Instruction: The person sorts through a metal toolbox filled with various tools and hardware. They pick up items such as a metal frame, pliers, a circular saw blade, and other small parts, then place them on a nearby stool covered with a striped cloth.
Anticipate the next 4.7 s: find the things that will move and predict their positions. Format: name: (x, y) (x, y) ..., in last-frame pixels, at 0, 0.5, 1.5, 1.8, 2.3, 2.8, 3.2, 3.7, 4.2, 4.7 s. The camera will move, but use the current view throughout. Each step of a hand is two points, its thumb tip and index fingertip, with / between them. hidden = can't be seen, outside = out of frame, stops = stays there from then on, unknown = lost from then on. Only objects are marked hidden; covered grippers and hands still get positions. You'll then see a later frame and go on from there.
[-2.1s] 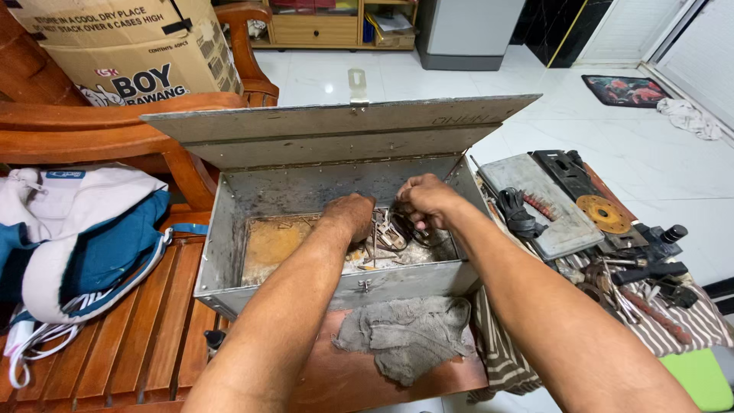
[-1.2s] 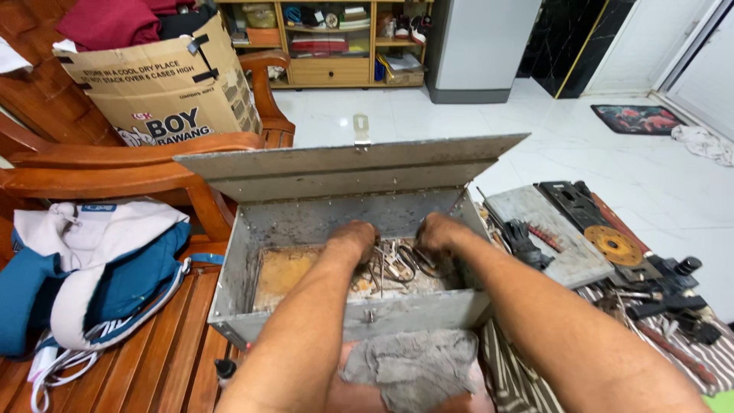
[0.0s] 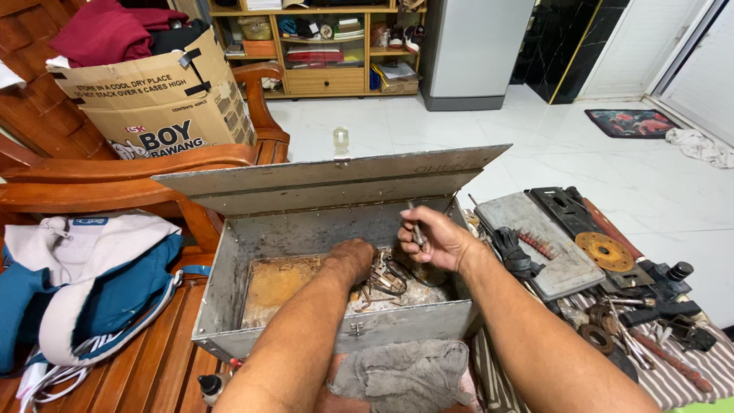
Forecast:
gray metal toolbox lid: (337, 185) (337, 185) (337, 185) (337, 185) (327, 157) (331, 151) (325, 152) (335, 148) stops
handful of metal bits and fittings: (416, 232) (402, 250) (472, 239) (445, 250) (396, 278) (395, 279) (404, 276) (541, 255) (640, 322) (629, 320)
left hand: (363, 268)/(370, 260) (370, 248)/(370, 249) (466, 209)/(457, 201) (439, 188)/(431, 194) (386, 113)/(393, 130) (386, 97)/(393, 119) (392, 129)/(390, 139) (549, 222)/(547, 218) (645, 352)/(634, 351) (634, 349)/(635, 350)
right hand: (405, 215)/(414, 224) (399, 240)/(401, 250) (478, 208)/(468, 221) (452, 221)/(454, 232) (403, 282)/(399, 273) (400, 287)/(401, 280) (405, 260)/(415, 264) (541, 229)/(540, 235) (646, 324)/(639, 315) (651, 339)/(624, 314)

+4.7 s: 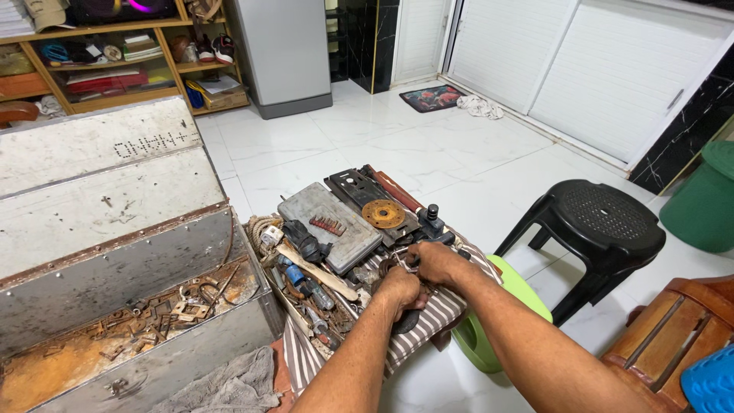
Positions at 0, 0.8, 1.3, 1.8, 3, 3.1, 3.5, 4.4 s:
bunch of rusty brackets and hardware: (189, 305) (189, 305) (174, 314) (173, 319) (174, 312) (173, 312) (174, 311) (163, 320)
left hand: (419, 284)/(422, 285) (212, 230)/(223, 225) (138, 316)/(136, 313) (133, 327)/(134, 299) (131, 313)/(134, 304) (126, 312)/(123, 305) (114, 321)/(117, 311) (127, 334)/(122, 321)
right hand: (425, 272)/(408, 259) (310, 216)/(313, 216) (172, 303)/(167, 286) (154, 333)/(164, 292) (176, 319)/(163, 296) (177, 316)/(164, 297) (177, 292)/(173, 287) (166, 334)/(155, 289)

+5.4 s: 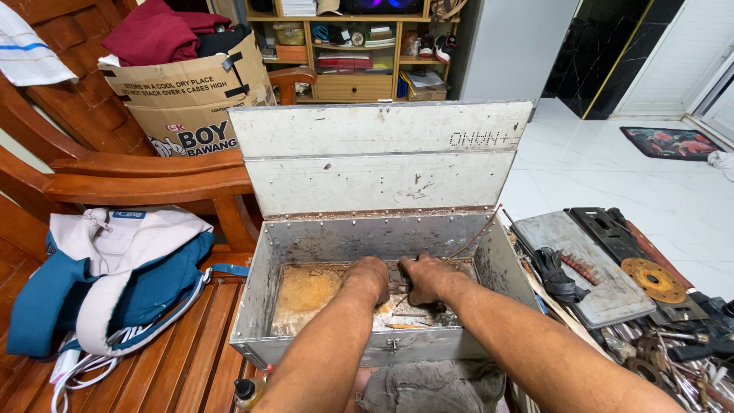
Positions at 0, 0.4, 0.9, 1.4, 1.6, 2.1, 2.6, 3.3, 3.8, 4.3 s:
bunch of rusty brackets and hardware: (401, 288) (404, 286) (405, 283) (414, 285) (426, 285) (417, 264) (432, 253) (450, 250) (453, 252) (463, 247)
small pale metal rod: hidden hidden hidden hidden hidden hidden (445, 273) (459, 277) (457, 276) (458, 271)
left hand: (377, 295)/(375, 282) (373, 296)/(373, 284) (373, 299)/(372, 287) (375, 290)/(373, 277) (377, 278)/(373, 270) (404, 260)/(402, 257) (420, 240)/(415, 244) (426, 233)/(425, 242) (442, 232)/(433, 231) (430, 272)/(430, 263)
right hand: (415, 302)/(404, 263) (413, 298)/(406, 267) (413, 294)/(408, 264) (416, 289)/(409, 269) (416, 280)/(412, 268) (418, 255)/(410, 248) (417, 226)/(420, 233) (441, 220)/(437, 230) (453, 216)/(444, 230) (464, 212)/(450, 220)

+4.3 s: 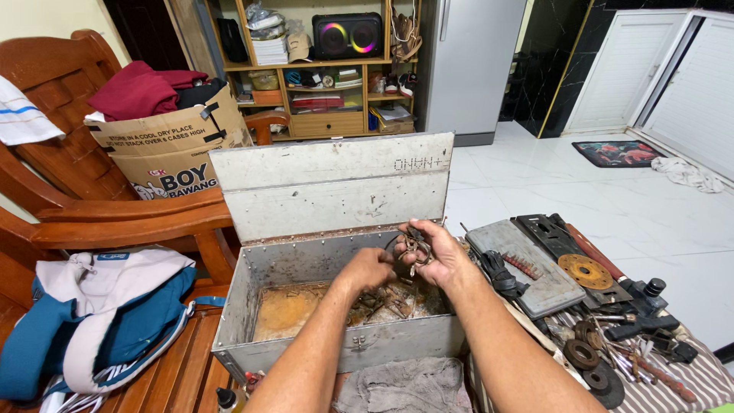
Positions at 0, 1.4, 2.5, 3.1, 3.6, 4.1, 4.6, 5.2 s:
bunch of rusty brackets and hardware: (415, 249) (432, 244) (466, 235) (715, 248) (644, 340) (610, 322) (618, 334) (618, 334)
short black wire: (393, 243) (402, 250) (428, 241) (634, 226) (618, 261) (607, 288) (597, 309) (601, 307)
small pale metal rod: (413, 270) (391, 260) hidden hidden hidden hidden hidden hidden
left hand: (393, 275)/(393, 268) (383, 265)/(381, 259) (410, 253)/(410, 264) (574, 267)/(570, 274) (580, 322)/(574, 330) (580, 328)/(567, 329) (595, 333)/(577, 343) (587, 331)/(574, 338)
right hand: (413, 220)/(403, 228) (429, 219)/(421, 225) (459, 210)/(450, 215) (685, 213)/(668, 218) (615, 317)/(617, 318) (590, 317)/(602, 313) (614, 308)/(603, 307) (610, 312)/(609, 306)

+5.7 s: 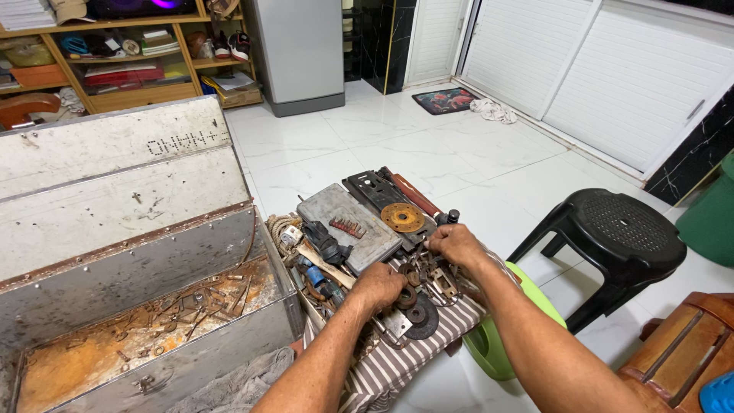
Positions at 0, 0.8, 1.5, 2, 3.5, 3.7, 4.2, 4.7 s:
short black wire: (424, 244) (427, 226) (418, 139) (405, 200) (329, 295) (312, 291) hidden hidden
small pale metal rod: hidden hidden hidden (367, 246) (293, 239) hidden hidden hidden
left hand: (406, 280)/(401, 287) (394, 251)/(392, 254) (378, 237)/(380, 249) (368, 229)/(373, 219) (288, 233)/(290, 240) (261, 237)/(263, 242) (144, 281)/(144, 279) (141, 312)/(148, 304)
right hand: (427, 244)/(430, 249) (421, 210)/(423, 213) (420, 74)/(420, 79) (402, 196)/(403, 197) (338, 299)/(343, 300) (320, 296)/(326, 298) (232, 247)/(237, 249) (235, 269)/(235, 270)

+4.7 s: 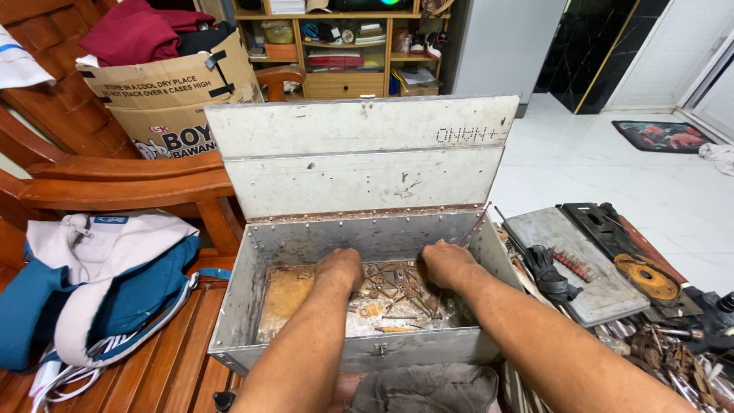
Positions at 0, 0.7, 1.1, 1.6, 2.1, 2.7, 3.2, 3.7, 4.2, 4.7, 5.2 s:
handful of rusty screws and small bits: (396, 286) (403, 283) (406, 279) (397, 280) (375, 282) (381, 281) (383, 280) (396, 258) (409, 243) (455, 245) (551, 261)
left hand: (350, 277)/(353, 271) (386, 277)/(400, 265) (382, 284)/(399, 277) (364, 272)/(366, 269) (320, 285)/(339, 261) (356, 292)/(359, 287) (352, 287)/(357, 283) (352, 255)/(349, 260) (399, 238)/(403, 237) (449, 240)/(449, 238) (554, 255)/(543, 249)
right hand: (433, 268)/(430, 268) (424, 273)/(422, 271) (428, 274)/(413, 267) (425, 275)/(413, 271) (416, 291)/(416, 280) (424, 292)/(419, 283) (412, 283)/(408, 266) (403, 264)/(408, 259) (419, 238)/(425, 233) (469, 240)/(469, 235) (591, 223)/(563, 247)

